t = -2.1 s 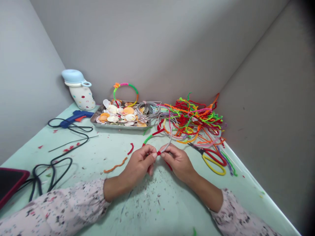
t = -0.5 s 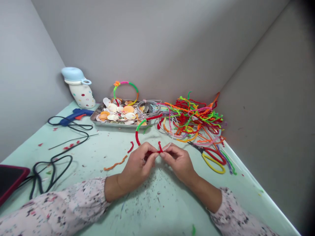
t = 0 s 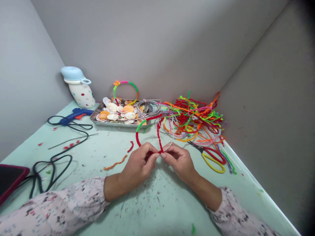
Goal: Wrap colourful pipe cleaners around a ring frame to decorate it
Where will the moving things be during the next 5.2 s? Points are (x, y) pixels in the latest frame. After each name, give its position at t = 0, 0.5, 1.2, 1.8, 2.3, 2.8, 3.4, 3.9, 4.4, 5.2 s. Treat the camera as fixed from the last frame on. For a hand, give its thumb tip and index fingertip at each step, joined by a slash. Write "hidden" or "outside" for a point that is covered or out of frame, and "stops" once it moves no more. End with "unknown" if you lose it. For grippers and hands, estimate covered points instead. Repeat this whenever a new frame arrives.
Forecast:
wire ring frame partly wrapped in red and green: (155, 134) (156, 136) (156, 138) (156, 140) stops
red pipe cleaner: (159, 138) (159, 138) (162, 137) (162, 137) (163, 137) (169, 143) (164, 136) (164, 137) (166, 139) (168, 146)
left hand: (157, 155)/(156, 157) (159, 155)/(157, 157) (159, 154)/(156, 157) (158, 153)/(156, 157) (158, 153)/(156, 157) (159, 154)/(157, 158) (156, 152)/(159, 150) (158, 153)/(159, 151) (158, 154)/(159, 150) (157, 149)/(157, 155)
right hand: (161, 154)/(163, 156) (162, 154)/(162, 155) (161, 153)/(163, 155) (160, 154)/(162, 153) (160, 154)/(161, 152) (160, 155)/(161, 153) (165, 147)/(165, 152) stops

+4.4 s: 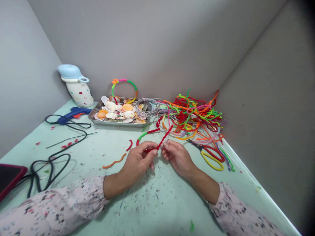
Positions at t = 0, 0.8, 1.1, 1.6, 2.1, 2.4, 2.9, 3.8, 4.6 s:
wire ring frame partly wrapped in red and green: (153, 138) (153, 138) (153, 138) (152, 138) (152, 137) (152, 138) (153, 138) (153, 138) (160, 140)
red pipe cleaner: (165, 137) (167, 143) (163, 146) (170, 162) (169, 164) (167, 163) (163, 159) (164, 159) (159, 152)
left hand: (157, 151)/(158, 148) (156, 147)/(157, 153) stops
right hand: (163, 144)/(164, 150) (163, 145)/(163, 149) (162, 147)/(161, 151) (162, 146)/(164, 153) (162, 146)/(164, 152) (161, 146)/(163, 152) (161, 146)/(164, 153) (158, 151)/(158, 150) (160, 152)/(159, 152)

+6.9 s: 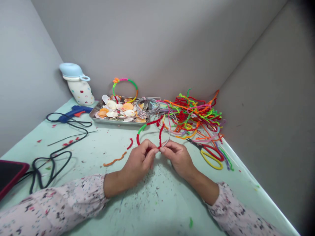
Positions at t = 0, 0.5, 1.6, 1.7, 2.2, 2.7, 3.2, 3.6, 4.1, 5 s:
red pipe cleaner: (160, 134) (160, 134) (159, 139) (160, 142) (159, 140) (161, 145) (159, 141) (159, 142) (157, 145) (162, 142)
left hand: (157, 150)/(155, 154) (157, 149)/(155, 154) (157, 148)/(155, 154) (158, 148)/(155, 155) (157, 149)/(155, 154) (159, 151)/(158, 153) (159, 149)/(157, 151) (159, 150)/(159, 151) (156, 149)/(155, 153) (155, 152)/(157, 148)
right hand: (160, 148)/(162, 152) (160, 148)/(161, 151) (161, 146)/(162, 151) (161, 147)/(161, 151) (161, 146)/(161, 150) (161, 145)/(159, 150) (161, 144)/(161, 150) (164, 141)/(163, 147) (163, 142)/(163, 149) (161, 151)/(159, 147)

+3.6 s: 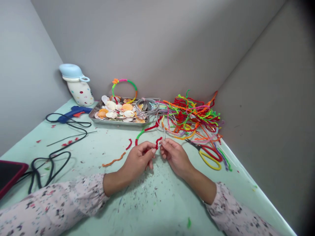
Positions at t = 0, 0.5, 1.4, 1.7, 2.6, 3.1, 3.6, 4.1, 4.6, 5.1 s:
red pipe cleaner: (157, 142) (156, 145) (160, 141) (163, 142) (163, 162) (161, 163) (159, 162) (156, 160) (154, 157) (157, 149)
right hand: (163, 141)/(162, 147) (161, 142)/(161, 149) (159, 150)/(158, 147) (159, 151)/(159, 149) (161, 151)/(157, 152) (163, 154)/(157, 153) (159, 152)/(158, 152) stops

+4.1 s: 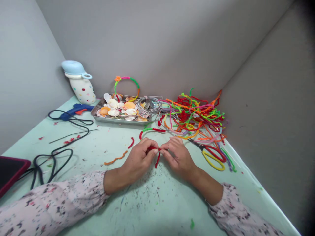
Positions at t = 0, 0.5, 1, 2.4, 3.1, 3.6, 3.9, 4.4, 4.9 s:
red pipe cleaner: (158, 159) (157, 156) (160, 148) (162, 152) (168, 142) (167, 146) (164, 157) (164, 156) (166, 160)

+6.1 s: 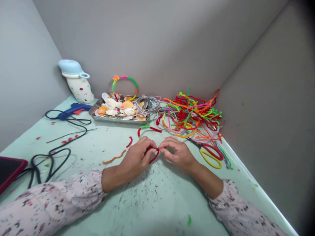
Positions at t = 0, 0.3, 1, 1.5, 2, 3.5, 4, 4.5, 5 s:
red pipe cleaner: (156, 156) (157, 158) (158, 149) (159, 149) (159, 149) (161, 142) (159, 144) (160, 154) (158, 156)

